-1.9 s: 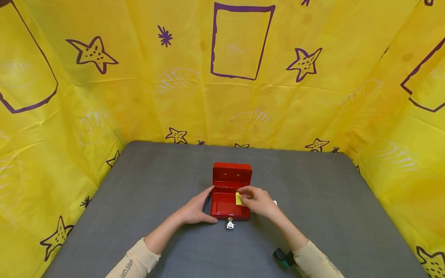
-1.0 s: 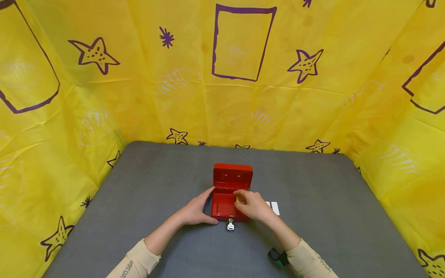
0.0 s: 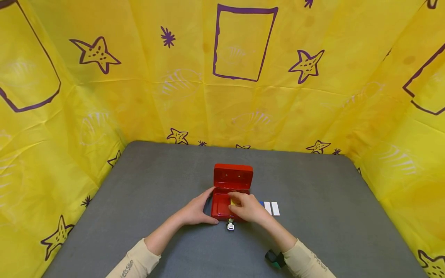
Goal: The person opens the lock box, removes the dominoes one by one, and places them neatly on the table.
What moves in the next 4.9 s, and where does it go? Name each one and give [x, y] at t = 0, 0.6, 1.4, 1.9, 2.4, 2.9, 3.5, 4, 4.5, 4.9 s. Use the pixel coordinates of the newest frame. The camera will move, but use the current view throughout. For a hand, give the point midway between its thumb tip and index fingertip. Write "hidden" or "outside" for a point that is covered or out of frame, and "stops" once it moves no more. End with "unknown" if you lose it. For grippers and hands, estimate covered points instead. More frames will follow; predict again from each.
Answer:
yellow domino: [234, 202] [232, 201] [227, 203] [225, 204] [222, 204] [220, 204] stops
right hand: [226, 202] [230, 200] [226, 202] [224, 203] [222, 204] [218, 205] stops

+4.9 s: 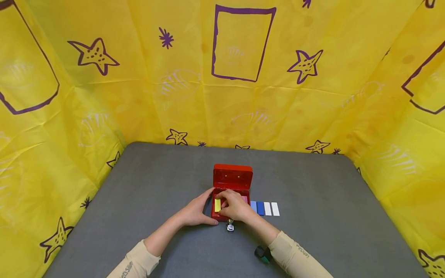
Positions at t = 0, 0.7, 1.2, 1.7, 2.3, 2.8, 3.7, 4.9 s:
yellow domino: [218, 205] [220, 204] [223, 202] [226, 201] [230, 200] [236, 199] [251, 199] [274, 204]
right hand: [214, 207] [217, 205] [220, 204] [222, 203] [228, 203] [234, 202] [248, 201] [272, 206]

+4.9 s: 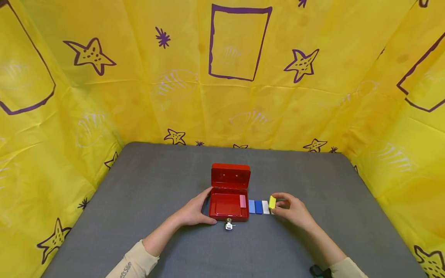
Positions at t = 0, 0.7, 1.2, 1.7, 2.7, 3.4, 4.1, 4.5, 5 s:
yellow domino: [272, 202] [281, 206] stops
right hand: [270, 205] [279, 208] [280, 210] [279, 208] [279, 207] [279, 209] [279, 202] [270, 200] [259, 196]

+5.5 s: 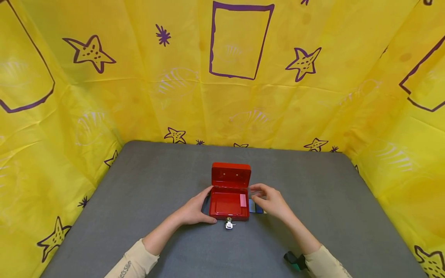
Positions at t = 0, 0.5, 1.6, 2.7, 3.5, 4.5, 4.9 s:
pink domino: [243, 200] [243, 200] hidden [236, 201] [229, 202] [220, 203] [219, 204]
right hand: [248, 195] [241, 196] [231, 200] [231, 197] [226, 202] [217, 203] [214, 203]

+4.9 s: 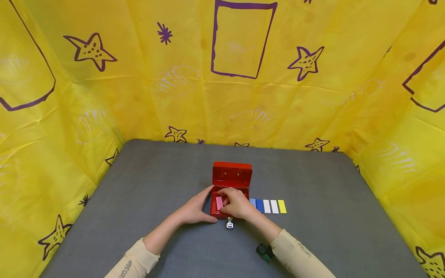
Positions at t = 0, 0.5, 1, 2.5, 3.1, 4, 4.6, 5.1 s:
pink domino: [220, 203] [219, 203] [219, 203] [229, 201] [233, 200] [246, 199] [260, 200] [272, 202]
right hand: [215, 203] [214, 204] [214, 205] [224, 203] [228, 202] [243, 201] [257, 201] [269, 203]

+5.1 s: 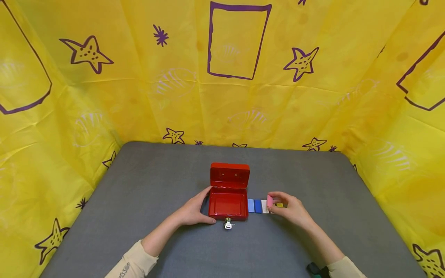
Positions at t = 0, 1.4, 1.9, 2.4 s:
pink domino: [270, 202] [288, 206] [288, 206] hidden
right hand: [267, 203] [286, 208] [285, 209] unknown

